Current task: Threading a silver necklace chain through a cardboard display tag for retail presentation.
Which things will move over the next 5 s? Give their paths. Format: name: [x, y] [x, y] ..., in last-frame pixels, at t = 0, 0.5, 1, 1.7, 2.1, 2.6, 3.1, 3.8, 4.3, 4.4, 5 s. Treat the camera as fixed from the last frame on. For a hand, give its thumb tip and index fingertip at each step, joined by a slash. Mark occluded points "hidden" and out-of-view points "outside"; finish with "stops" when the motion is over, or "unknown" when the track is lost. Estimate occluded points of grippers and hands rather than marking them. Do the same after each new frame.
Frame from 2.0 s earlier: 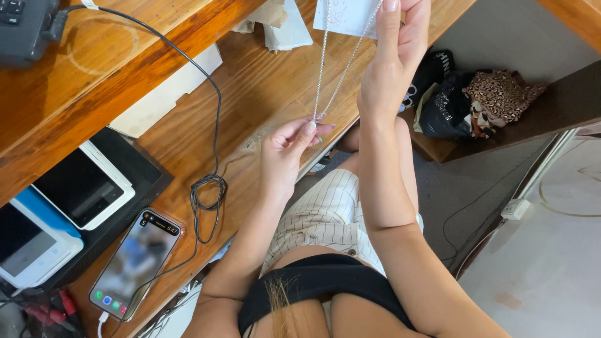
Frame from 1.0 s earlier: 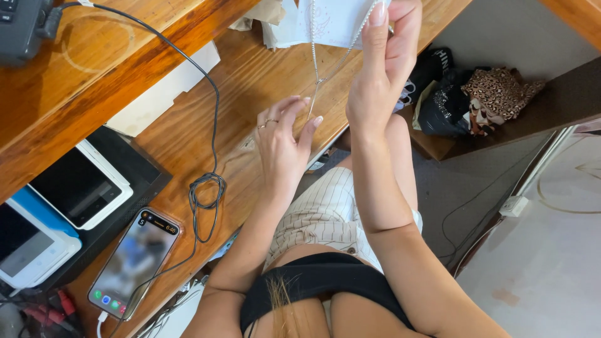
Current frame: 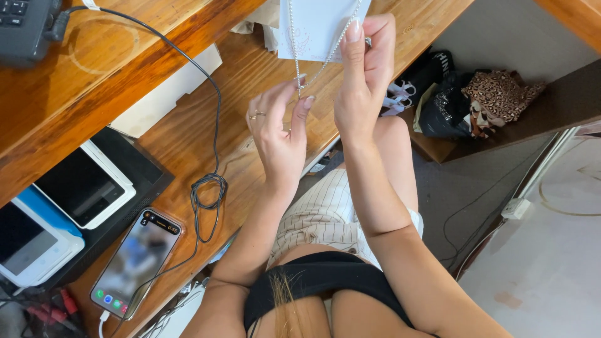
white cardboard display tag: [319, 26] [322, 25] [320, 32] [311, 45] [298, 60] [298, 58] [300, 48] [301, 41] [302, 46] [304, 44] [297, 46]
silver necklace chain: [305, 73] [308, 65] [306, 77] [300, 80] [296, 89] [296, 88] [301, 86] stops
left hand: [307, 98]/[301, 86] [307, 104]/[310, 104] [304, 96]/[306, 95] [301, 105]/[301, 97] [288, 92]/[305, 100] [297, 93]/[300, 101] [283, 77]/[283, 80] [281, 71]/[282, 66] [279, 69]/[278, 69] stops
right hand: [358, 30]/[349, 44] [359, 26]/[352, 42] [352, 40]/[349, 54] [341, 57]/[336, 69] [326, 69]/[322, 77] [328, 65]/[323, 77] [341, 60]/[328, 43] [302, 81]/[303, 86] [304, 87]/[299, 95] [306, 87]/[304, 94] [307, 88]/[315, 83]

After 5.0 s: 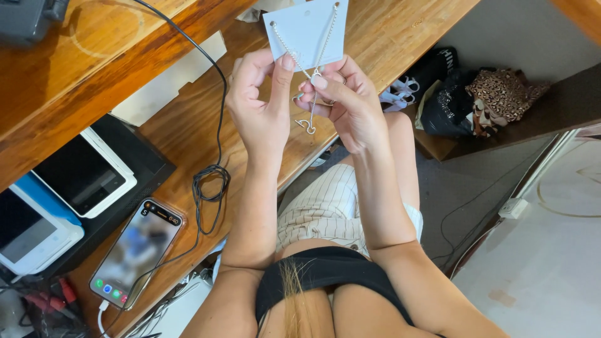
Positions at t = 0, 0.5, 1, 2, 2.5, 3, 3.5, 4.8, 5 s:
white cardboard display tag: [307, 35] [315, 42] [299, 35] [297, 33] [296, 36] [298, 35] [294, 35] [318, 25] [318, 26]
silver necklace chain: [313, 76] [314, 81] [308, 82] [313, 83] [308, 84] [312, 85] [306, 88] [306, 70] [304, 71]
left hand: [288, 60]/[287, 62] [290, 63]/[287, 70] [280, 61]/[281, 65] [281, 62]/[281, 69] [279, 61]/[282, 65] [279, 61]/[283, 65] [276, 62]/[278, 67] [288, 71]/[293, 57] [322, 84]/[308, 69]
right hand: [315, 80]/[324, 75] [322, 87]/[313, 83] [312, 91]/[308, 85] [315, 98]/[322, 87] [314, 98]/[316, 93] [324, 86]/[319, 98] [314, 101]/[309, 100] [343, 48]/[345, 44] [342, 47]/[345, 45]

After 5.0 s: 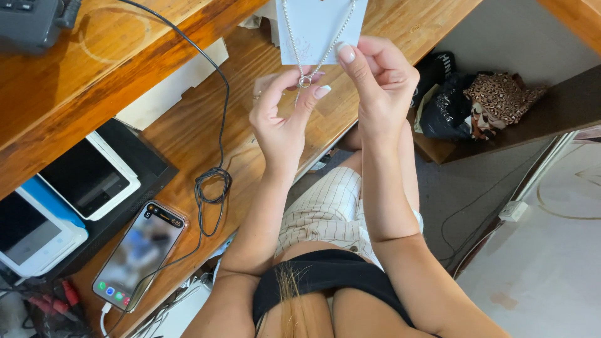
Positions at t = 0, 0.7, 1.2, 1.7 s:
left hand: [323, 85]/[310, 71] [328, 88]/[316, 77] [328, 86]/[319, 85] [327, 87]/[318, 86]
right hand: [343, 50]/[346, 48] [349, 51]/[348, 49] [352, 53]/[349, 52] [356, 49]/[352, 50]

